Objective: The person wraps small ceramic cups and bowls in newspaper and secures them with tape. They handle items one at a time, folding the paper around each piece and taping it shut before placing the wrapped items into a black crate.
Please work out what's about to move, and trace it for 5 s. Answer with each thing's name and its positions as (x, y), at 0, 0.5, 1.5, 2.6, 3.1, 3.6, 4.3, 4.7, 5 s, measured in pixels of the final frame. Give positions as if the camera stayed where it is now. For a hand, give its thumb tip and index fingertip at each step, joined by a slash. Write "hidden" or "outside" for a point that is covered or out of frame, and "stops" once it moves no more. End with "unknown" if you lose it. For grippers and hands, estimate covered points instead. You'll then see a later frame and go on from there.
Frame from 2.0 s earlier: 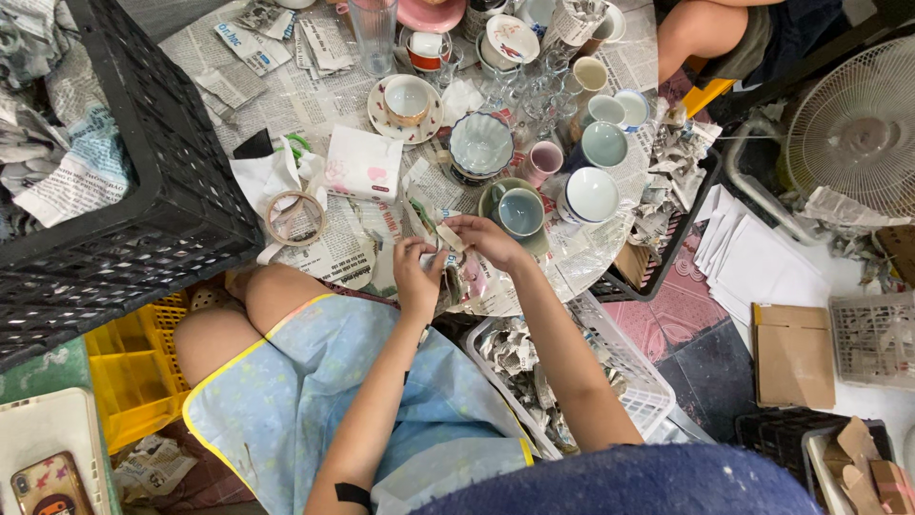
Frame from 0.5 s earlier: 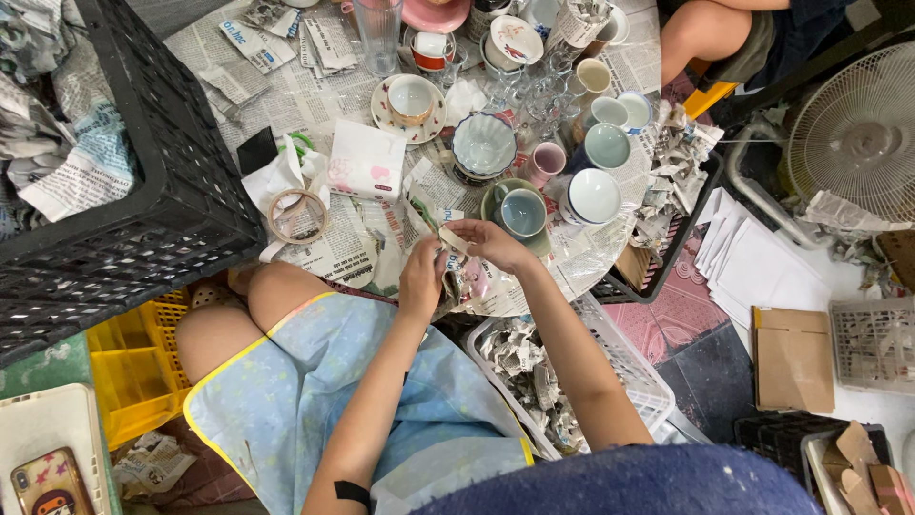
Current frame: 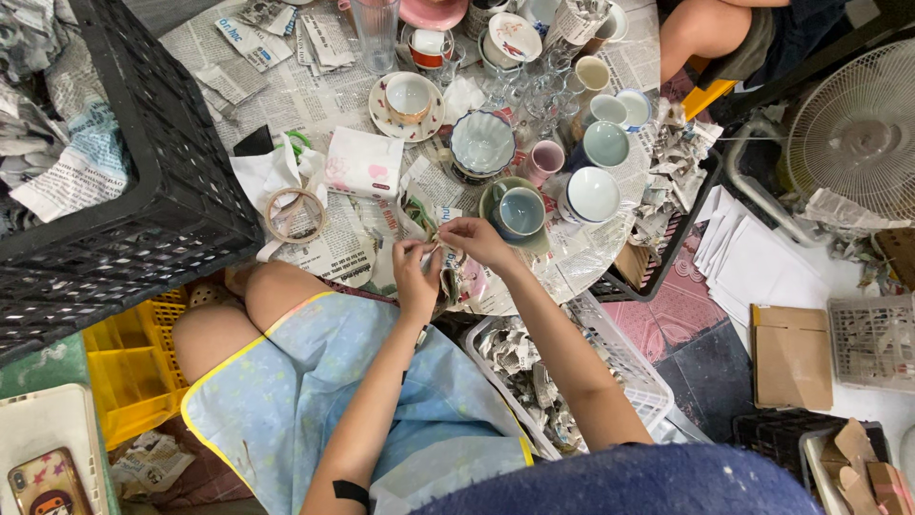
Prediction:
left hand: (439, 251)/(431, 248) (439, 252)/(433, 239) (425, 246)/(404, 232) (417, 237)/(419, 225) (439, 252)/(432, 246) (437, 252)/(432, 247) (438, 250)/(425, 250) (435, 250)/(428, 238) (436, 248)/(425, 234)
right hand: (443, 238)/(438, 232) (449, 241)/(445, 229) (460, 229)/(460, 218) (451, 244)/(449, 220) (450, 232)/(446, 221) (439, 236)/(442, 219) (434, 237)/(443, 221) (432, 235)/(444, 229) (433, 237)/(447, 214)

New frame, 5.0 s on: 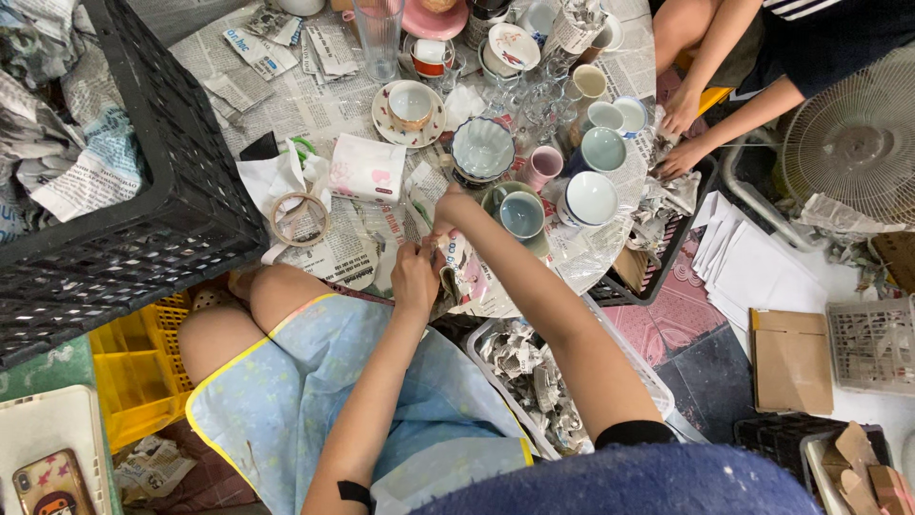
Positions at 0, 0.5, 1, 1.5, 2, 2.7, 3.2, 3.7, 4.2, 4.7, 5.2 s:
newspaper-wrapped item: (449, 266) (446, 267) (443, 260) (438, 259) (436, 254) (425, 242) (435, 237) (424, 235) (426, 253) (428, 259) (429, 264)
roll of masking tape: (299, 220) (299, 220) (299, 220) (299, 220) (299, 220) (299, 220) (299, 220) (299, 220) (303, 225) (399, 260) (405, 271)
left hand: (437, 251)/(427, 237) (434, 251)/(427, 247) (432, 251)/(425, 241) (431, 250)/(419, 248) (427, 247)/(423, 242) (464, 292)/(418, 252) (463, 292)/(441, 243) (434, 274)/(439, 259) (325, 238)/(319, 215) (393, 259)/(392, 243) (411, 292)/(403, 273)
right hand: (434, 240)/(448, 217) (448, 250)/(457, 231) (460, 247)/(464, 240) (463, 299)/(448, 250) (448, 276)/(439, 258) (426, 237)/(434, 231) (451, 246)/(471, 220) (424, 218)/(422, 228) (429, 218)/(426, 228) (411, 252)/(405, 239) (409, 247)/(407, 241)

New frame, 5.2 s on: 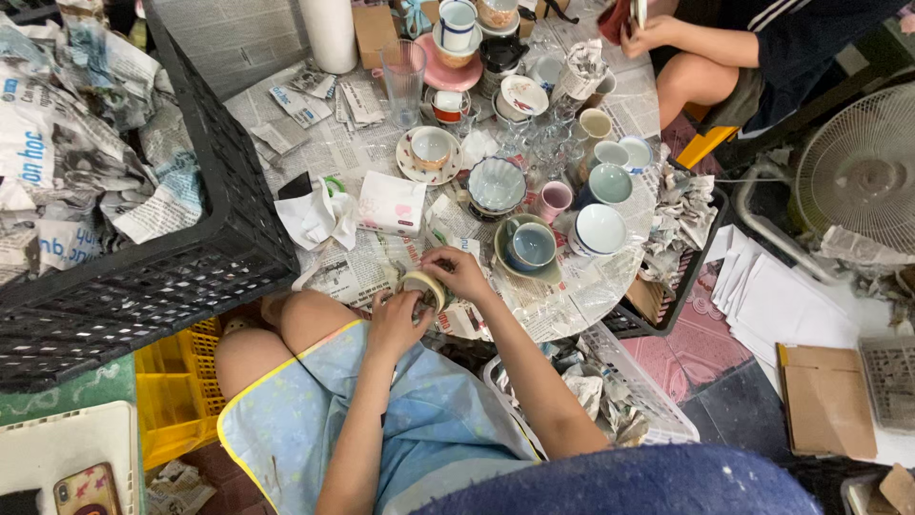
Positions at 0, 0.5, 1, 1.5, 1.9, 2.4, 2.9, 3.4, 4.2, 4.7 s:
newspaper-wrapped item: (445, 286) (439, 285) (438, 287) (435, 283) (438, 282) (428, 285) (437, 285) (431, 287) stops
roll of masking tape: (422, 290) (397, 280) (399, 278) (395, 263) (402, 265) (363, 262) (392, 290) (387, 294) (395, 286) (380, 282)
left hand: (427, 312)/(420, 294) (417, 300)/(392, 269) (419, 293)/(412, 276) (406, 297)/(415, 271) (411, 296)/(415, 279) (383, 277)/(370, 264) (412, 280)/(411, 280) (409, 281)/(400, 281) (408, 287)/(395, 274) (399, 280)/(396, 269)
right hand: (426, 269)/(424, 264) (431, 276)/(417, 261) (424, 271)/(419, 256) (427, 266)/(418, 245) (431, 255)/(428, 252) (415, 269)/(415, 266) (430, 257)/(433, 249) (419, 274)/(418, 257) (418, 276)/(413, 265) (411, 279)/(412, 273)

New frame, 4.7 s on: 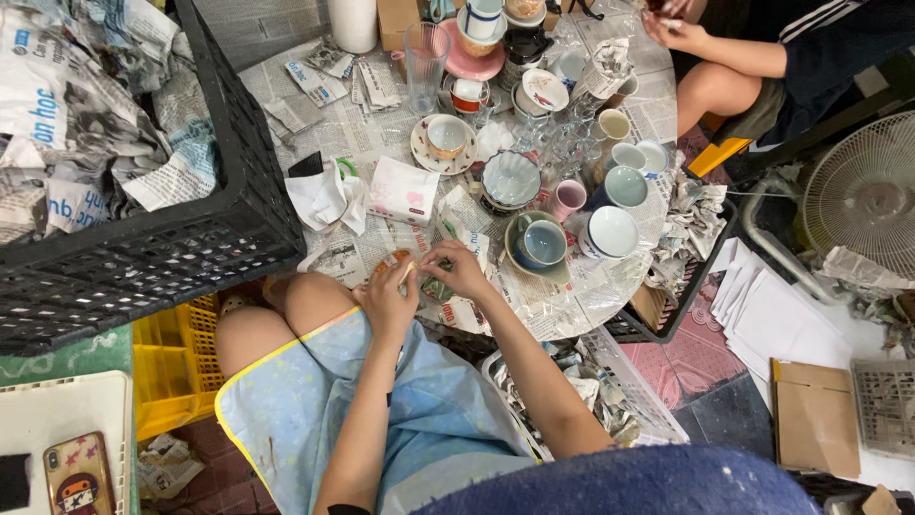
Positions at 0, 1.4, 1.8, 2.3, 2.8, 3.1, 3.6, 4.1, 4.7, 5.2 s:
newspaper-wrapped item: (439, 280) (448, 266) (448, 266) (455, 256) (463, 256) (463, 258) (461, 259) (466, 260) (471, 264) (456, 260)
roll of masking tape: (395, 270) (368, 245) (360, 255) stops
left hand: (413, 270)/(411, 258) (392, 259)/(385, 238) (445, 282)/(432, 255) (470, 293)/(456, 261) (466, 284)/(464, 263) (468, 282)/(463, 264) (469, 276)/(464, 269) (469, 277)/(465, 271) (473, 277)/(465, 271) (441, 280)/(458, 251)
right hand: (424, 270)/(425, 263) (456, 242)/(454, 228) (464, 239)/(471, 211) (485, 224)/(483, 210) (490, 255)/(494, 253) (483, 258)/(483, 255) (467, 251)/(472, 248) (478, 262)/(492, 257) (482, 263)/(490, 259) (486, 292)/(501, 277)

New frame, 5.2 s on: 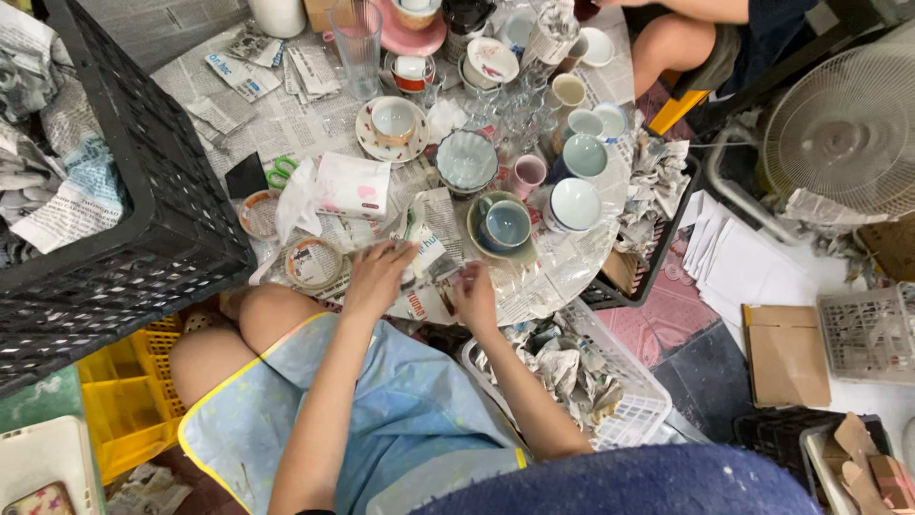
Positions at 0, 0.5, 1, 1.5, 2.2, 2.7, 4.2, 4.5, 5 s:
newspaper-wrapped item: (415, 255) (410, 259) (405, 261) (405, 261) (395, 263) (401, 267) (395, 269) stops
left hand: (403, 276)/(416, 244) (414, 281)/(413, 270) (410, 283)/(412, 277) (416, 295)/(413, 280) (406, 287)/(402, 264) (412, 284)/(411, 260) (414, 287)/(403, 272) (412, 284)/(404, 274) (404, 287)/(400, 269)
right hand: (453, 281)/(466, 265) (428, 284)/(431, 279) (415, 292)/(422, 278) (440, 268)/(456, 260) (411, 277)/(412, 270) (427, 279)/(427, 264) (415, 316)/(414, 292) (425, 253)/(428, 232) (410, 272)/(402, 251)

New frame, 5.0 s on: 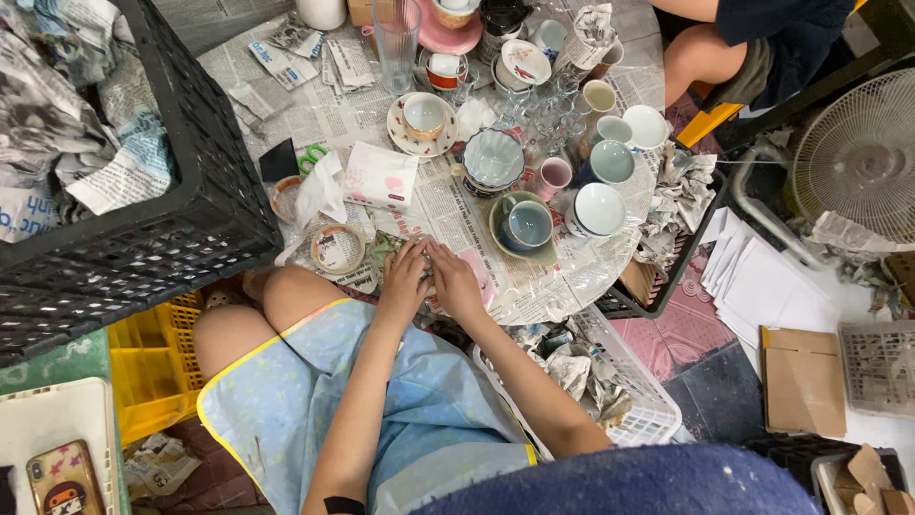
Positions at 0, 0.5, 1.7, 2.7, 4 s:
newspaper-wrapped item: (416, 265) (406, 258) (384, 269) (379, 269) (387, 267)
roll of masking tape: (336, 249) (336, 249) (350, 246) (318, 249) (308, 247)
left hand: (427, 281)/(425, 263) (436, 279)/(425, 263) (354, 272)/(355, 260) (351, 271)/(345, 268) (331, 231)/(325, 227)
right hand: (434, 267)/(428, 246) (463, 207)/(451, 212) (379, 243)/(379, 230) (381, 248)/(383, 242) (382, 259)/(385, 254)

